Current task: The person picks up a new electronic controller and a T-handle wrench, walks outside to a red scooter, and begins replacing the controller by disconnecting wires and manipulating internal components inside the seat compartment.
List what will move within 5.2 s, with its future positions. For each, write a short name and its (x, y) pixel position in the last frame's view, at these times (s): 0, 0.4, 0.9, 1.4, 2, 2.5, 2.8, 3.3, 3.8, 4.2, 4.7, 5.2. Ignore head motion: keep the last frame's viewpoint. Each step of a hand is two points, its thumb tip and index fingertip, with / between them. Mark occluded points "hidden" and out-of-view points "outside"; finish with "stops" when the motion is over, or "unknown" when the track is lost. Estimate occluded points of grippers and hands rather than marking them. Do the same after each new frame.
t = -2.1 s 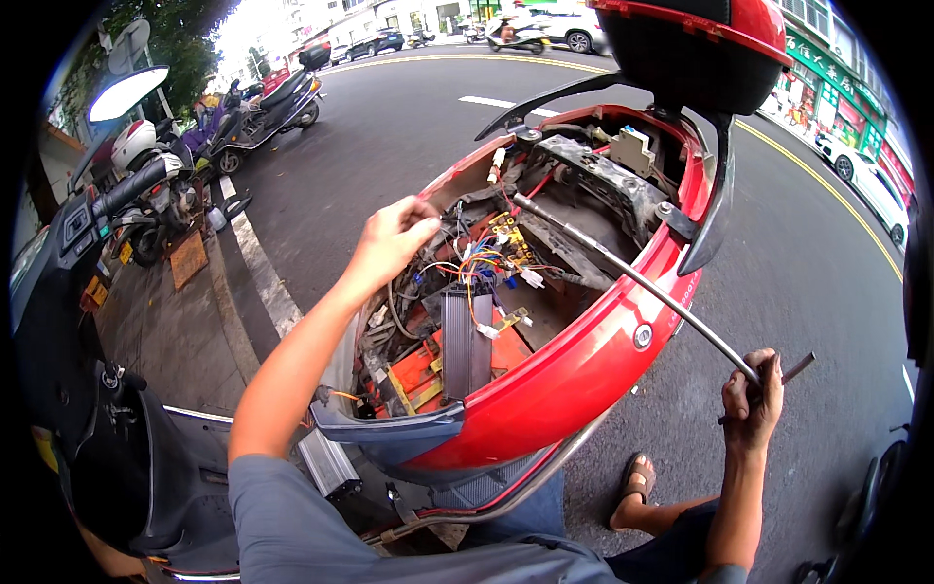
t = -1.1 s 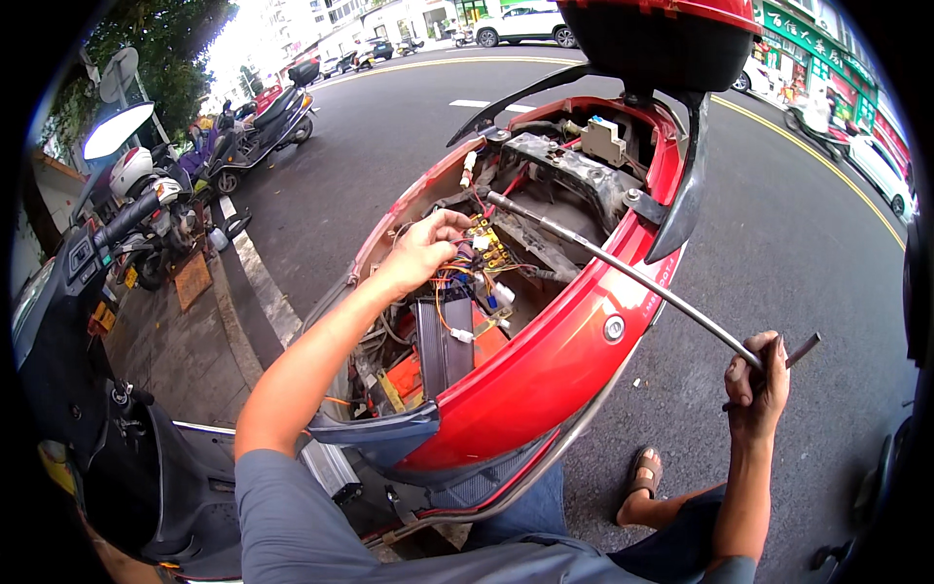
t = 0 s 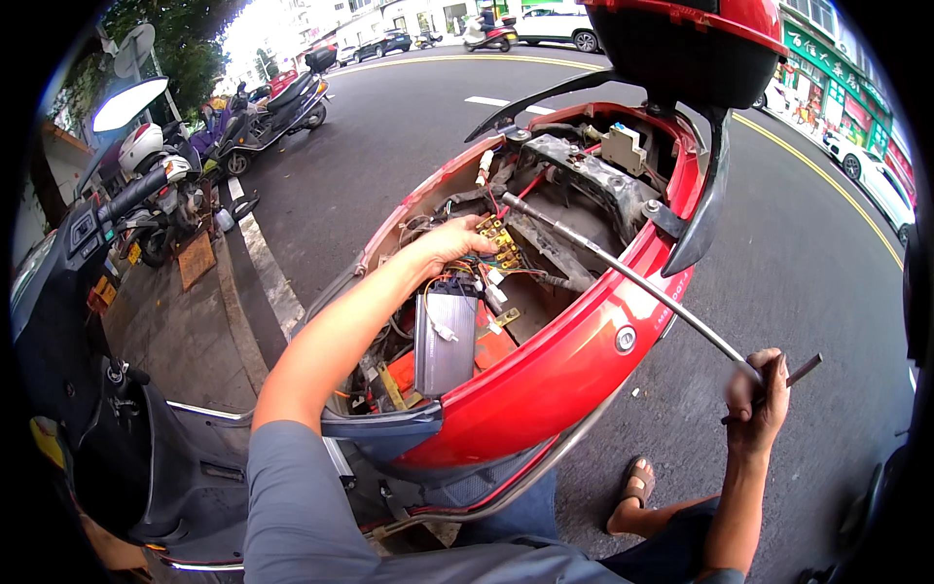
metal T-handle socket wrench: (649, 288) (652, 291) (624, 281) (603, 264) (593, 204) (601, 168) (572, 166) (536, 156) (472, 110) (469, 118) (477, 126) (469, 124)
yellow terminal block with wires: (496, 239) (489, 224) (492, 220) (495, 218) (499, 223) (496, 216) (502, 215) (506, 228) (507, 233) (504, 234) (502, 235) (510, 238)
left hand: (495, 250)/(495, 227) (485, 234)/(486, 213) (488, 234)/(488, 212) (492, 234)/(489, 214) (507, 238)/(489, 215) (512, 232)/(492, 213) (521, 236)/(508, 216) (520, 244)/(509, 222) (511, 233)/(505, 217) (507, 230)/(500, 213) (498, 234)/(500, 206) (504, 239)/(511, 222)
right hand: (784, 357)/(756, 368) (774, 372)/(756, 366) (729, 319)/(709, 315) (722, 294)/(702, 296) (679, 152)/(699, 177) (683, 83)/(711, 121) (641, 60)/(681, 78) (583, 26)/(571, 62) outside (483, 16)/(479, 27) (505, 10)/(481, 34) (502, 12)/(459, 44)

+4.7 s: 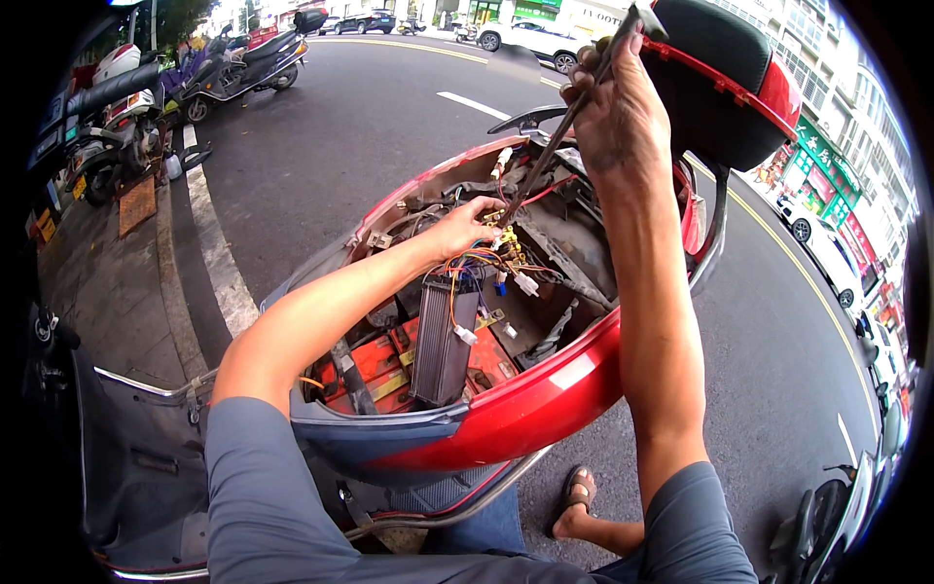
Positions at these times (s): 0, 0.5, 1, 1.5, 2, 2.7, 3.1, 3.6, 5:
metal T-handle socket wrench: (565, 124) (569, 121) (580, 155) (571, 142) (570, 137) (604, 136) (574, 115) (608, 141) (783, 314)
left hand: (502, 232)/(503, 205) (508, 238)/(514, 223) (509, 237)/(515, 220) (506, 232)/(513, 215) (504, 236)/(512, 216) (513, 228)/(515, 214) (511, 235)/(516, 214) (507, 237)/(512, 216) (506, 238)/(501, 211)
right hand: (641, 39)/(603, 45) (652, 43)/(586, 45) (636, 49)/(627, 56) (631, 2)/(609, 36) (660, 1)/(635, 25) (650, 53)/(630, 65) (648, 46)/(617, 48) (709, 84)/(665, 88) (880, 350)/(861, 356)

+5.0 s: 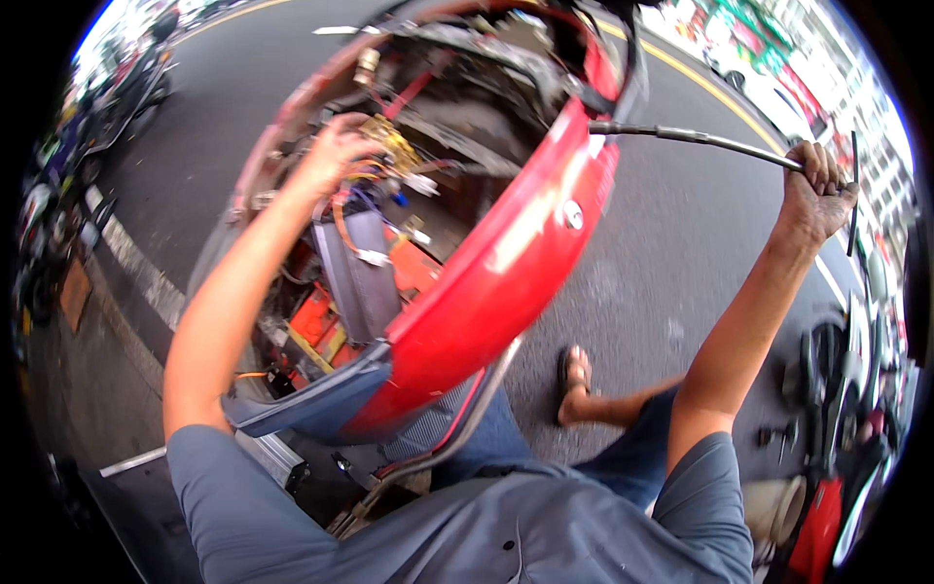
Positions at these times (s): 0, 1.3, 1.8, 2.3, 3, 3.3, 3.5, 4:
metal T-handle socket wrench: (730, 145) (588, 374) (697, 218) (526, 84) (502, 45) (487, 51) (488, 50) (500, 44)
yellow terminal block with wires: (388, 143) (342, 137) (378, 147) stops
left hand: (377, 144)/(367, 119) (319, 144)/(320, 131) (365, 152)/(363, 135) (370, 153)/(366, 124) (375, 144)/(364, 126) (376, 145)/(368, 126) (372, 144)/(363, 128) (377, 123)/(379, 114)
right hand: (856, 186)/(837, 189) (583, 366)/(577, 367) (752, 270)/(737, 247) (485, 79)/(478, 87) (440, 55)/(469, 74) (406, 82)/(435, 79) (411, 73)/(452, 83) outside

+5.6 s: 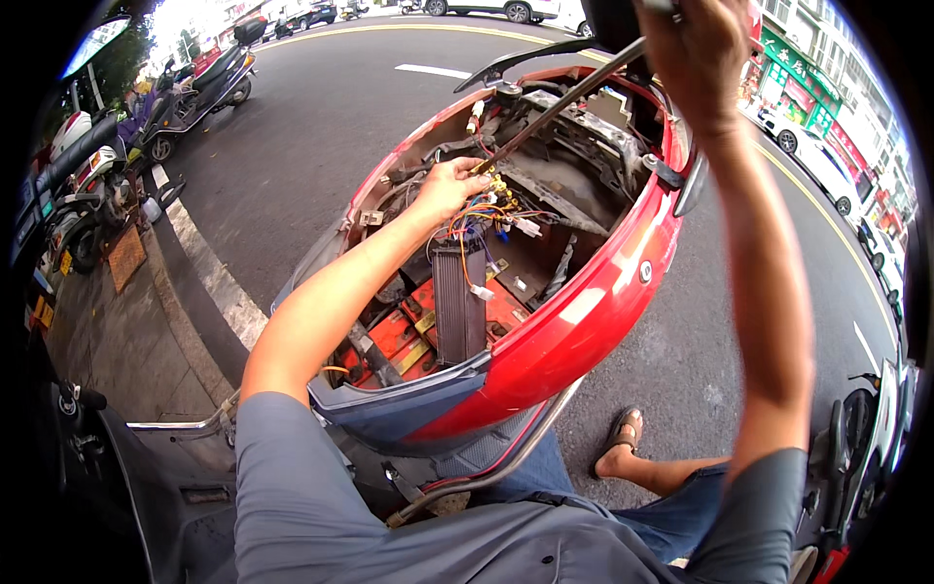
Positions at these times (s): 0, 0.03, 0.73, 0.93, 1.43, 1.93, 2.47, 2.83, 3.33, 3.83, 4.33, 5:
metal T-handle socket wrench: (576, 92) (581, 89) (562, 96) (552, 69) (562, 89) (570, 110) (568, 79) (576, 80) (592, 107) (615, 150) (621, 176) (620, 194)
right hand: outside outside outside outside outside outside outside (600, 10)/(597, 30) (615, 79)/(622, 96) (644, 132)/(645, 143) (660, 184)/(653, 166) (682, 225)/(678, 206)

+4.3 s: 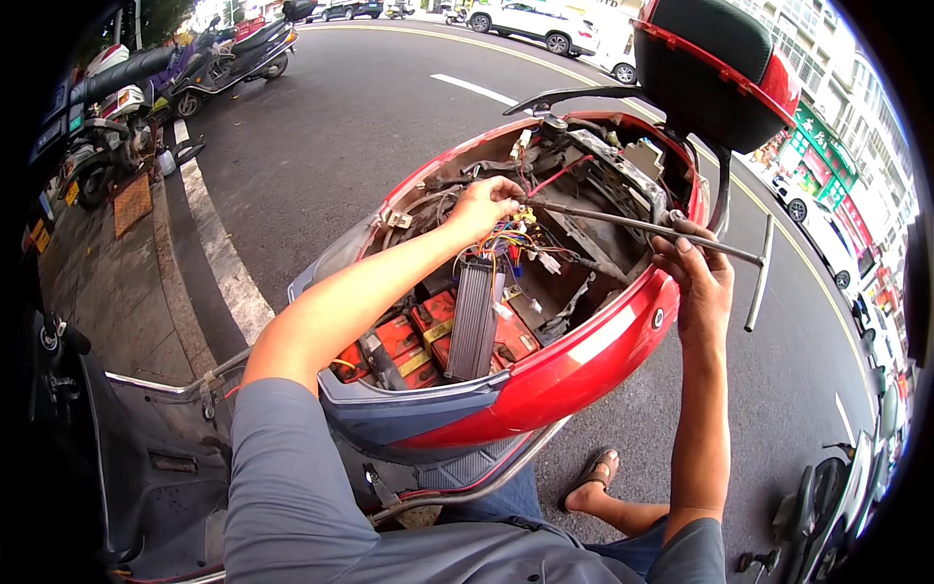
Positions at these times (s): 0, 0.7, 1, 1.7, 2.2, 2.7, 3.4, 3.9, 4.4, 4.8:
metal T-handle socket wrench: (652, 228) (647, 244) (717, 337) (610, 472) (611, 472) (734, 417) (686, 260) (678, 244) (673, 199) (653, 208)
yellow terminal block with wires: (522, 216) (524, 213) (527, 216) (500, 200) (502, 201) (517, 217) (517, 207) stops
left hand: (517, 207)/(521, 194) (515, 205)/(518, 197) (510, 200)/(509, 193) (486, 188)/(490, 187) (487, 199)/(488, 190) (511, 230)/(514, 214) (509, 228)/(516, 208) (510, 223)/(512, 207) (525, 227)/(520, 191) (527, 231)/(518, 194)
right hand: (687, 242)/(682, 224) (698, 281)/(698, 263) (754, 398)/(755, 379) (628, 475)/(627, 473) (629, 477)/(629, 476) (764, 459)/(759, 448) (728, 263)/(708, 259) (704, 239)/(686, 236) (722, 184)/(702, 148) (771, 169)/(735, 164)

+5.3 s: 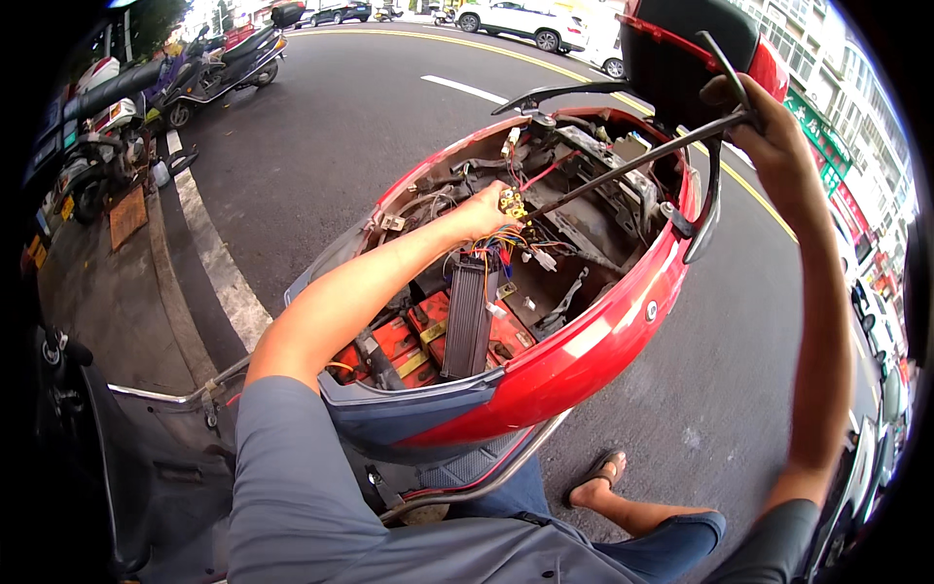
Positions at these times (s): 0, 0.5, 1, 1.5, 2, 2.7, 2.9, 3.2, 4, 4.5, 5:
metal T-handle socket wrench: (639, 161) (606, 127) (618, 174) (613, 145) (609, 115) (593, 120) (621, 165) (604, 112) (658, 210) (660, 240) (720, 326)
right hand: (739, 132)/(715, 98) (675, 23)/(674, 15) (710, 74)/(696, 85) (723, 44)/(693, 25) (704, 21)/outside (705, 20)/outside (710, 61)/(686, 81) (721, 31)/(680, 12) (704, 185)/(702, 219) (724, 245)/(710, 249) (768, 367)/(759, 361)

